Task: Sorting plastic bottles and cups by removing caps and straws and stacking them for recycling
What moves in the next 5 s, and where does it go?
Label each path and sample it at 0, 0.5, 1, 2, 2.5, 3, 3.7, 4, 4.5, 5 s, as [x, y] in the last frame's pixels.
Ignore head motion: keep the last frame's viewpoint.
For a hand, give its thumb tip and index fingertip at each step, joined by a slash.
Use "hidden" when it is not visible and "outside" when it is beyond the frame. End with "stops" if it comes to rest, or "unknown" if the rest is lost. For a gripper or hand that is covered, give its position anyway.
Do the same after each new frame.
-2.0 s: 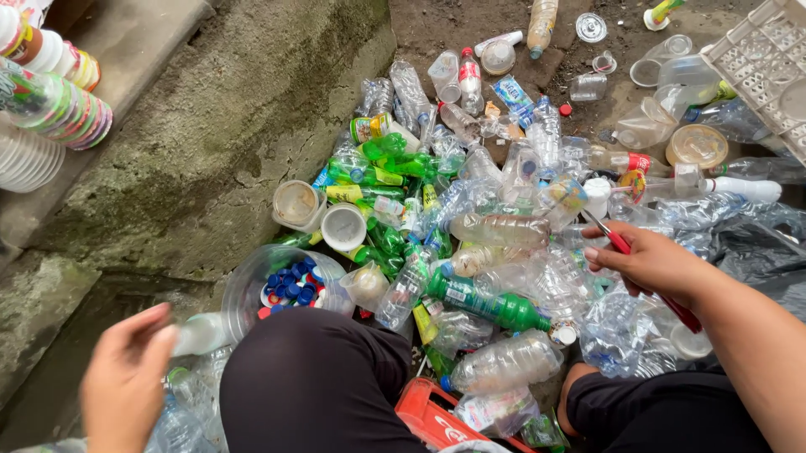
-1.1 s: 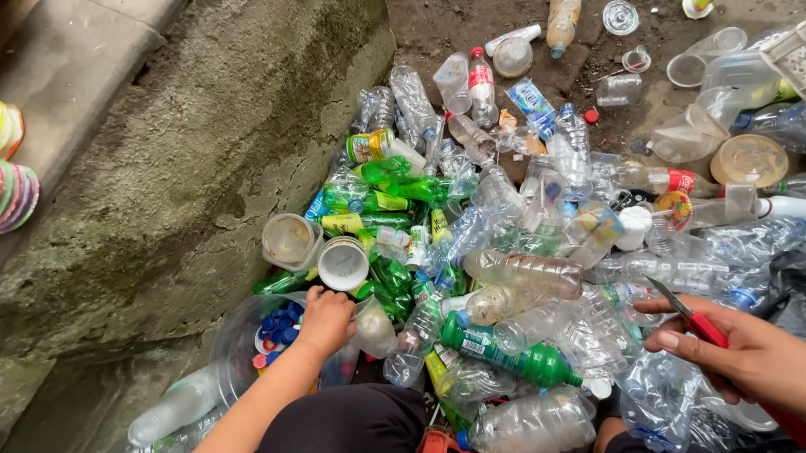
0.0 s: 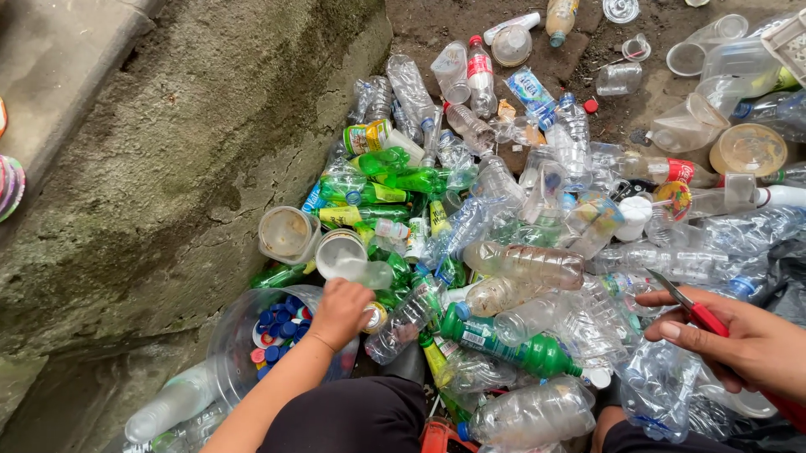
red utility knife: [720, 331] [721, 343] [734, 348] [597, 432] [654, 387] [640, 281] [587, 282] [569, 282] [552, 301] [652, 277]
left hand: [368, 306]/[366, 294] [369, 319]/[373, 313] [365, 318]/[366, 304] [567, 296]/[570, 286] [600, 268]/[597, 254] outside [725, 341]/[734, 311] [645, 270]/[686, 238] [578, 281]/[608, 250] [533, 334]/[511, 304]
right hand: [669, 326]/[645, 299] [667, 337]/[644, 310] [672, 341]/[649, 314] [629, 332]/[575, 312] [674, 297]/[625, 267] [695, 300]/[674, 277] [524, 339]/[519, 319] [550, 297]/[554, 290] [566, 263]/[567, 256] [637, 282]/[636, 280]

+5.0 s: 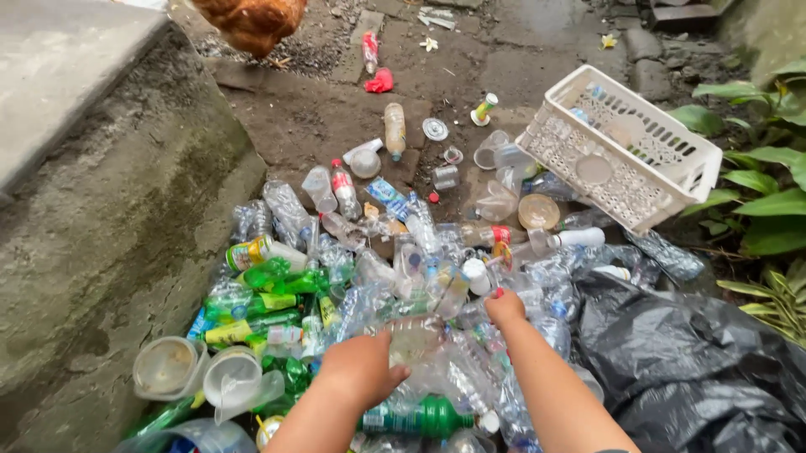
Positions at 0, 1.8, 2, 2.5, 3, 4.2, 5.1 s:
red utility knife: [497, 294] [330, 402] [359, 338] [469, 344] [478, 328] [465, 314] [417, 317]
brown-stained clear bottle: [409, 337] [409, 337] [406, 334] [401, 328] [408, 290] [390, 279] [300, 313]
left hand: [396, 375]/[376, 355] [333, 283]/[350, 282] [349, 299]/[349, 301] [338, 319]/[318, 302] [331, 311]/[312, 296] [316, 266]/[313, 269] [194, 315]/[197, 313]
right hand: [489, 302]/[489, 301] [324, 334]/[304, 328] [354, 291]/[344, 279] [434, 309]/[455, 303] [451, 288]/[463, 297] [449, 257]/[442, 274] [390, 261]/[380, 277]

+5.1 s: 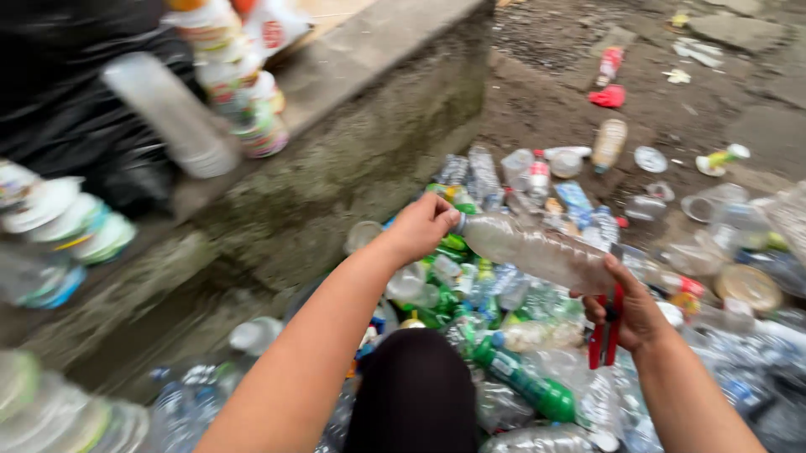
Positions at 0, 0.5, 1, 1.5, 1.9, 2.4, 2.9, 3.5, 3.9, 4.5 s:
red utility knife: [609, 317] [563, 310] [546, 288] outside [299, 405] [651, 378] [657, 377] [664, 376] [618, 351] [622, 408]
brown-stained clear bottle: [539, 253] [475, 262] [444, 260] outside hidden hidden hidden hidden hidden hidden
clear capless bottle: [563, 377] [563, 377] [563, 377] [563, 377] [563, 377] [563, 377] [592, 405] [630, 304] [565, 264] [585, 287]
left hand: [456, 216]/[450, 217] [343, 276]/[342, 286] [388, 357]/[381, 341] [381, 355]/[374, 341] [386, 359]/[380, 345] [469, 243]/[458, 219] [575, 279]/[569, 258] [591, 310]/[576, 304] [575, 253]/[532, 254] [610, 317]/[567, 278]
right hand: [611, 257]/[587, 268] [538, 275]/[534, 257] [505, 240]/[501, 273] outside [218, 411]/[216, 377] [601, 333]/[608, 331] [547, 388]/[541, 359] [686, 322]/[678, 342] [633, 302]/[602, 303] [608, 370]/[610, 371]

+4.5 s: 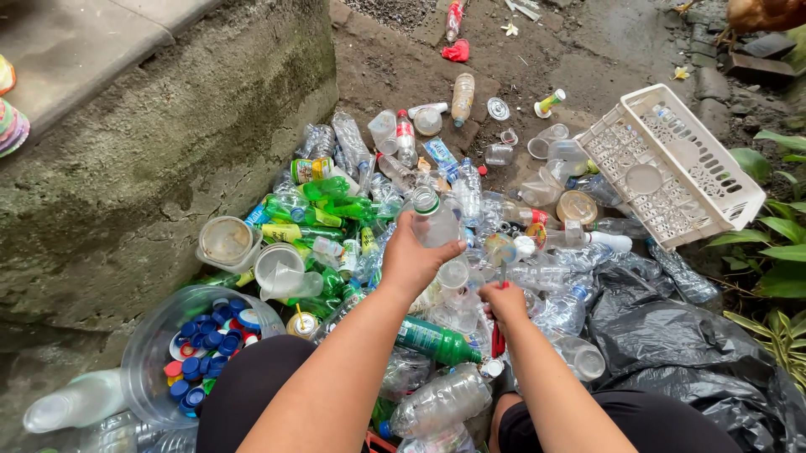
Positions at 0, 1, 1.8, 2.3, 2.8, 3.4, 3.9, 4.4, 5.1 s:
red utility knife: [499, 321] [499, 270] [466, 353] [460, 356] [464, 365] [530, 287] [570, 294] [563, 298] [556, 282]
clear capless bottle: [435, 224] [456, 233] [118, 336] hidden hidden hidden hidden hidden hidden
large cloudy clear bottle: [442, 401] [442, 401] [428, 396] [430, 393] [429, 394] [458, 312] [495, 274] [494, 273] [490, 249]
blue bottle cap: [385, 428] [385, 428] [375, 423] [377, 420] [379, 383] [382, 315] [419, 228] [417, 238] [403, 227]
left hand: [465, 247]/[425, 218] [467, 266]/[442, 212] [143, 387]/[52, 306] unknown
right hand: [483, 292]/[485, 292] [478, 248]/[487, 233] [454, 377]/[463, 360] [459, 396]/[455, 353] [469, 399]/[449, 364] [503, 316]/[500, 286] [535, 291]/[535, 263] [534, 284]/[524, 260] [532, 258]/[532, 254]

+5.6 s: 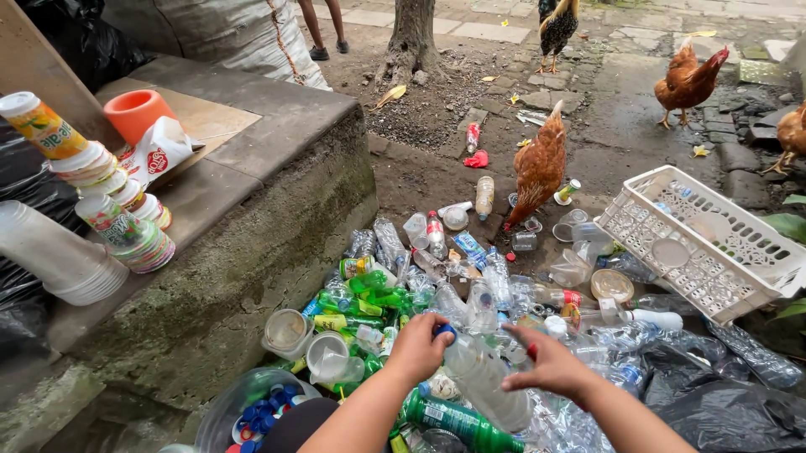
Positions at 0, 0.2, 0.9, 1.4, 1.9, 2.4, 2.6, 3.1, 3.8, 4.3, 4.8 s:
red utility knife: [535, 352] [511, 361] [511, 359] [508, 359] [509, 365] [509, 367] [508, 367] [510, 373] [627, 331] [726, 296] [555, 339]
large cloudy clear bottle: [486, 381] [504, 386] [502, 397] [501, 397] [508, 404] [508, 407] [507, 406] [510, 417] [583, 328] [668, 268] [503, 334]
blue bottle cap: [446, 333] [457, 340] [467, 345] [464, 341] [466, 356] [465, 356] [463, 357] [465, 362] [444, 325] [458, 334] [419, 322]
left hand: [447, 337]/[444, 325] [456, 343]/[453, 336] [469, 351]/[469, 336] [471, 342]/[458, 339] [458, 360]/[473, 344] [468, 360]/[462, 349] [471, 355]/[454, 355] [459, 370]/[469, 349] [450, 331]/[439, 334] [463, 343]/[459, 329] [416, 325]/[414, 307]
right hand: [504, 392]/[504, 327] [489, 403]/[493, 347] [492, 405]/[486, 360] [488, 399]/[486, 353] [494, 408]/[485, 370] [494, 412]/[487, 375] [494, 413]/[486, 377] [497, 418]/[488, 379] [566, 316]/[593, 301] [656, 252]/[696, 241] [504, 324]/[535, 310]

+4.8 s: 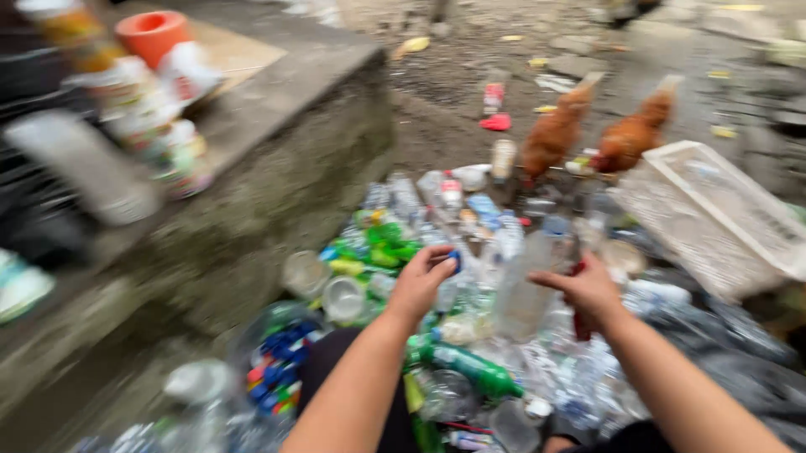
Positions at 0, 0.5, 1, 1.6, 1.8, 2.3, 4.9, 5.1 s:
red utility knife: [583, 292] [371, 261] outside [442, 268] [535, 292] [601, 356] outside outside
large cloudy clear bottle: [531, 283] [311, 251] outside hidden hidden hidden hidden hidden
blue bottle cap: [453, 262] [253, 426] outside outside [280, 412] hidden hidden hidden
green bottle with label: [469, 366] [469, 366] [469, 366] [469, 366] [469, 366] [469, 366] outside outside
left hand: [452, 264]/[449, 248] [260, 441]/[246, 421] outside outside/[268, 452] [289, 417]/[267, 402] [317, 428]/[307, 409] unknown
right hand: [536, 273]/[565, 264] [315, 269]/[345, 242] outside [397, 272]/[401, 251] [492, 289]/[498, 273] [559, 349]/[562, 336] outside outside

